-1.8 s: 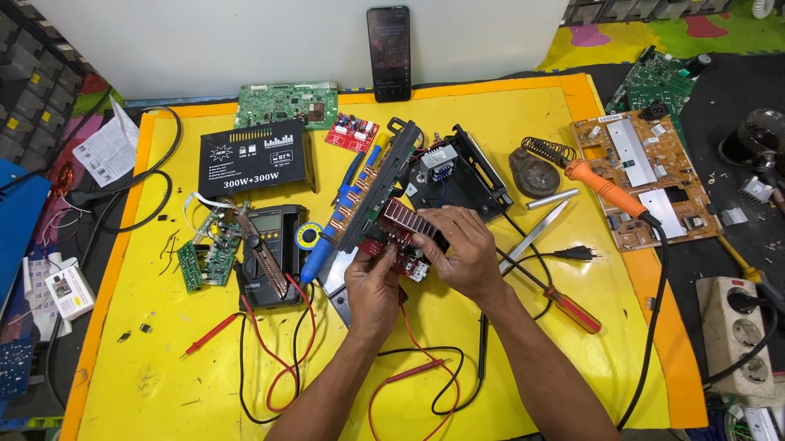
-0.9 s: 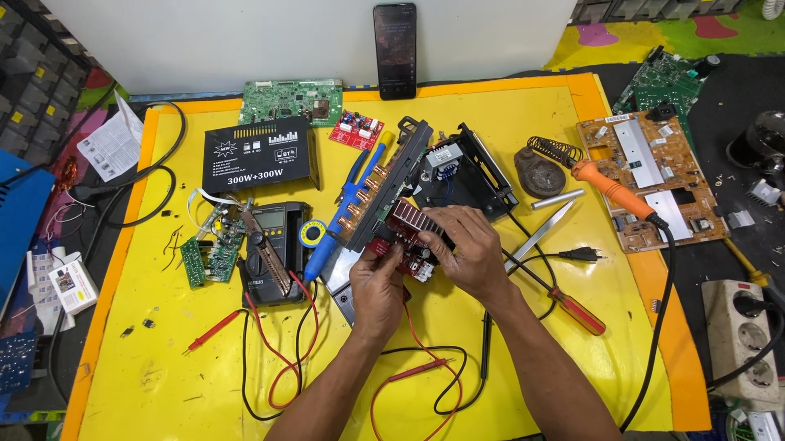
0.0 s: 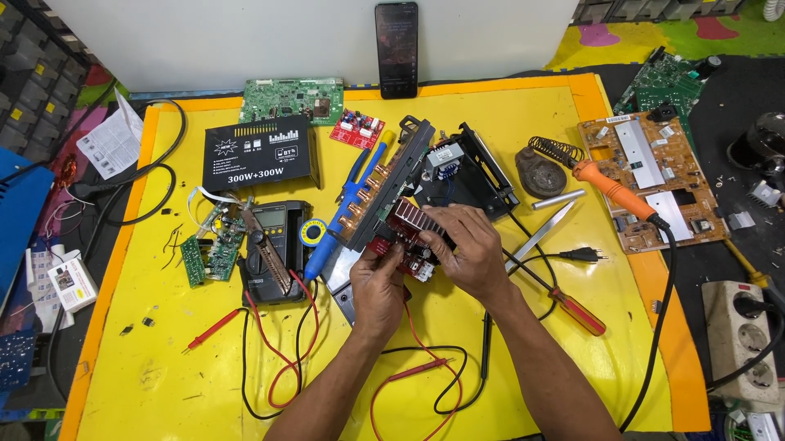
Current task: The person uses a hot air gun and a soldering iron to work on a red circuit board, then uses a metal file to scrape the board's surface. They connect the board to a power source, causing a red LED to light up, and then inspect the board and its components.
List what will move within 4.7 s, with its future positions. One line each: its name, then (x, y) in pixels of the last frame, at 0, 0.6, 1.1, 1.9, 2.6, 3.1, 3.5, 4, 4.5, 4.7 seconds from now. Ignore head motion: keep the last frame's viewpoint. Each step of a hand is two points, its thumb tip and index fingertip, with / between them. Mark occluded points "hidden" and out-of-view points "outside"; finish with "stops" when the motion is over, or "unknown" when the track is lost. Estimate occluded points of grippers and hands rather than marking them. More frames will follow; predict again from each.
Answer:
red amplifier circuit board with gold front panel: (394, 211) (395, 210) (397, 210) (398, 208) (400, 208) (399, 209) (435, 217) (436, 222) (443, 223) (438, 230)
left hand: (402, 248)/(394, 228) (402, 248)/(394, 227) (402, 249)/(395, 228) (403, 248)/(397, 227) (405, 248)/(397, 226) (405, 249)/(402, 231) (412, 259)/(401, 231) (424, 261)/(416, 223) (412, 252)/(374, 210) (402, 242)/(386, 210)
right hand: (424, 234)/(425, 212) (428, 231)/(425, 213) (422, 237)/(428, 217) (424, 231)/(431, 217) (419, 235)/(426, 207) (435, 231)/(436, 203) (481, 237)/(444, 212) (449, 224)/(450, 198) (488, 220)/(480, 195) (480, 224)/(470, 201)

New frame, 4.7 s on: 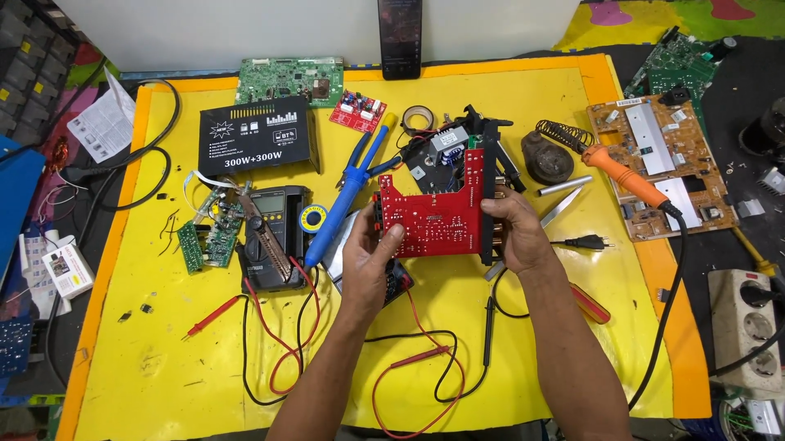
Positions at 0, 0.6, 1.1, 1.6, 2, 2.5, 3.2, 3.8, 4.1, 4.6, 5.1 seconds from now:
red amplifier circuit board with gold front panel: (443, 217) (413, 211) (401, 207) (404, 211) (407, 219) (402, 214) stops
long metal tweezers: (549, 223) (536, 235) (509, 251) (551, 226) (493, 265) (461, 273) (463, 275) (471, 273) (482, 261) (475, 271) (472, 267)
left hand: (407, 229)/(390, 195) (381, 213)/(368, 202) (369, 212)/(353, 199) (373, 216)/(357, 195) (383, 215)/(369, 203) (373, 214)/(358, 200) stops
right hand: (487, 210)/(476, 186) (544, 205)/(547, 209) (542, 234)/(535, 226) (525, 204)/(542, 198) (466, 239)/(462, 230) (430, 252)/(427, 234) (433, 257)/(425, 240) (437, 257)/(430, 239) (447, 245)/(441, 224) (438, 250)/(433, 231) (434, 252)/(427, 237)

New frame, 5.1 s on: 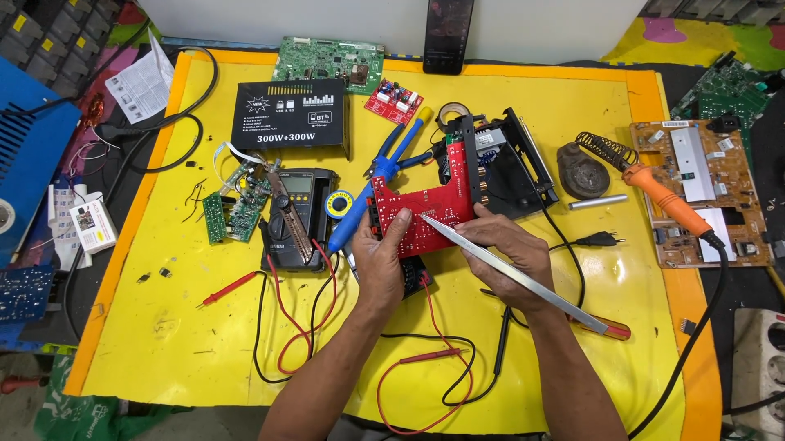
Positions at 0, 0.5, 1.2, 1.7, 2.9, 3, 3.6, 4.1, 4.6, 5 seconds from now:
long metal tweezers: (514, 273) (514, 271) (514, 273) (534, 271) (538, 263) (537, 259) (532, 258) (532, 258) (534, 257) (578, 247)
right hand: (462, 252)/(457, 236) (463, 250)/(458, 236) (463, 250)/(458, 236) (481, 245)/(477, 235) (479, 244)/(477, 233) (480, 241)/(478, 233) (475, 241)/(472, 234) (475, 240)/(474, 234) (479, 240)/(475, 234) (547, 202)/(546, 203)

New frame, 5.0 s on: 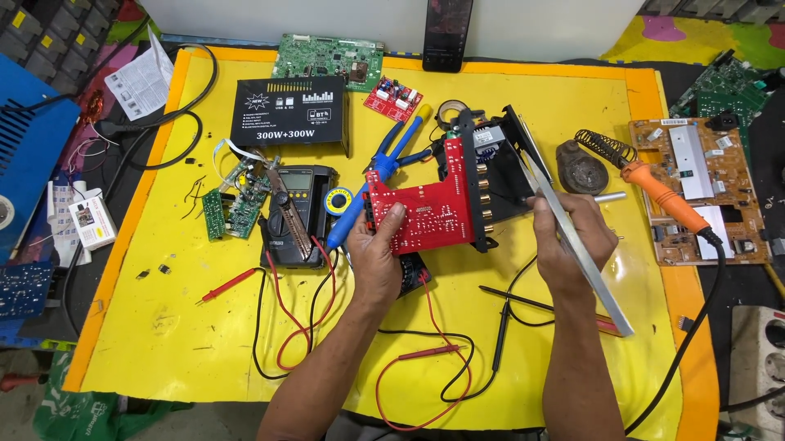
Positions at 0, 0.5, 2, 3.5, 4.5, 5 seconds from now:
red amplifier circuit board with gold front panel: (433, 208) (402, 187) (412, 161) (428, 165) (422, 161) (403, 148)
long metal tweezers: (575, 243) (532, 261) (566, 244) stops
left hand: (403, 201)/(392, 195) (362, 193)/(361, 187) (373, 157)/(386, 119) (391, 183)/(410, 99) (372, 167)/(396, 119) (354, 138)/(381, 126)
right hand: (545, 198)/(544, 200) (566, 246)/(559, 224) (479, 175)/(471, 157) (474, 183)/(469, 178) (510, 175)/(510, 159) (555, 306)/(554, 293)

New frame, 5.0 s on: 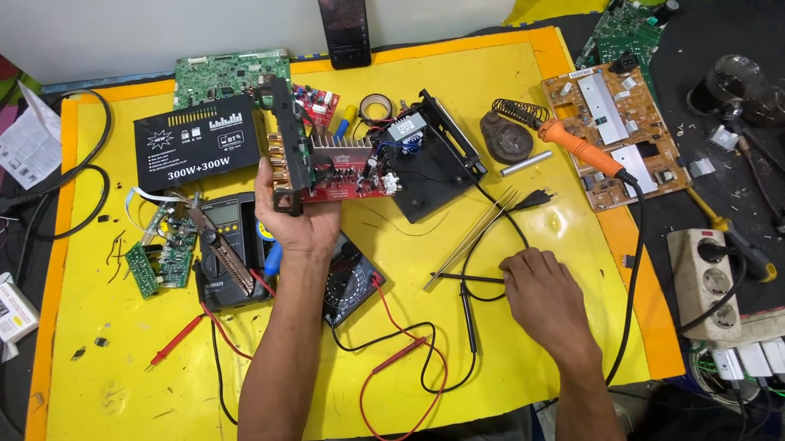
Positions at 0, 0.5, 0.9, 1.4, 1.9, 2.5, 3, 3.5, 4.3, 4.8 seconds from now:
red amplifier circuit board with gold front panel: (320, 159) (312, 160) (315, 157) (295, 145) (309, 146) (324, 150) (324, 153) (324, 153) (331, 163) (328, 161)
long metal tweezers: (471, 240) (471, 240) (485, 217) (394, 251) (412, 227) stops
red-handled screwdriver: (502, 281) (516, 264) (476, 235) (442, 268) (402, 248) stops
black power plug with cord: (535, 200) (535, 200) (535, 200) (535, 200) (545, 219) (717, 307) (764, 296) hidden hidden hidden
left hand: (264, 161)/(291, 141) (256, 161)/(280, 143) (270, 159)/(284, 144) (264, 155)/(273, 140) (300, 152)/(299, 159) (295, 155)/(306, 167) (294, 157)/(306, 154) (303, 158)/(300, 160) (275, 146)/(283, 136) (269, 146)/(289, 125)
right hand: (508, 277)/(506, 265) (513, 273)/(515, 256) (457, 230)/(455, 229) (424, 251)/(406, 246) (490, 223)/(481, 208) (702, 317)/(732, 308) (761, 287)/(753, 290) (741, 296)/(745, 285) (743, 279)/(745, 277) (740, 281)/(752, 274)

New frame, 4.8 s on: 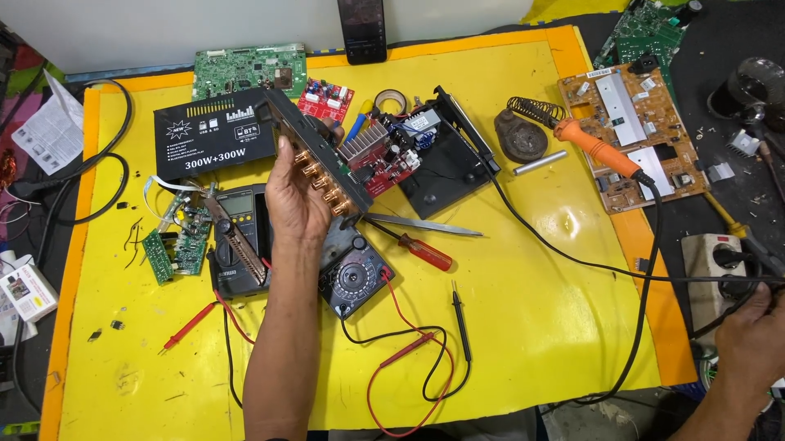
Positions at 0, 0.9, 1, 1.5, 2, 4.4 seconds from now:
red amplifier circuit board with gold front panel: (342, 156) (363, 165) (362, 164) (350, 160) (355, 162) (350, 171)
black power plug with cord: hidden outside (784, 306) (779, 299) (772, 298) hidden
left hand: (284, 138)/(305, 119) (311, 140)/(332, 124) (310, 140)/(333, 121) (299, 140)/(325, 120) (305, 141)/(330, 120) (277, 170)/(299, 136)
right hand: (756, 289)/(769, 282) (780, 300)/(775, 287) (776, 300)/(775, 287) (763, 292)/(771, 305) (761, 297)/(776, 300) (754, 289)/(755, 300)

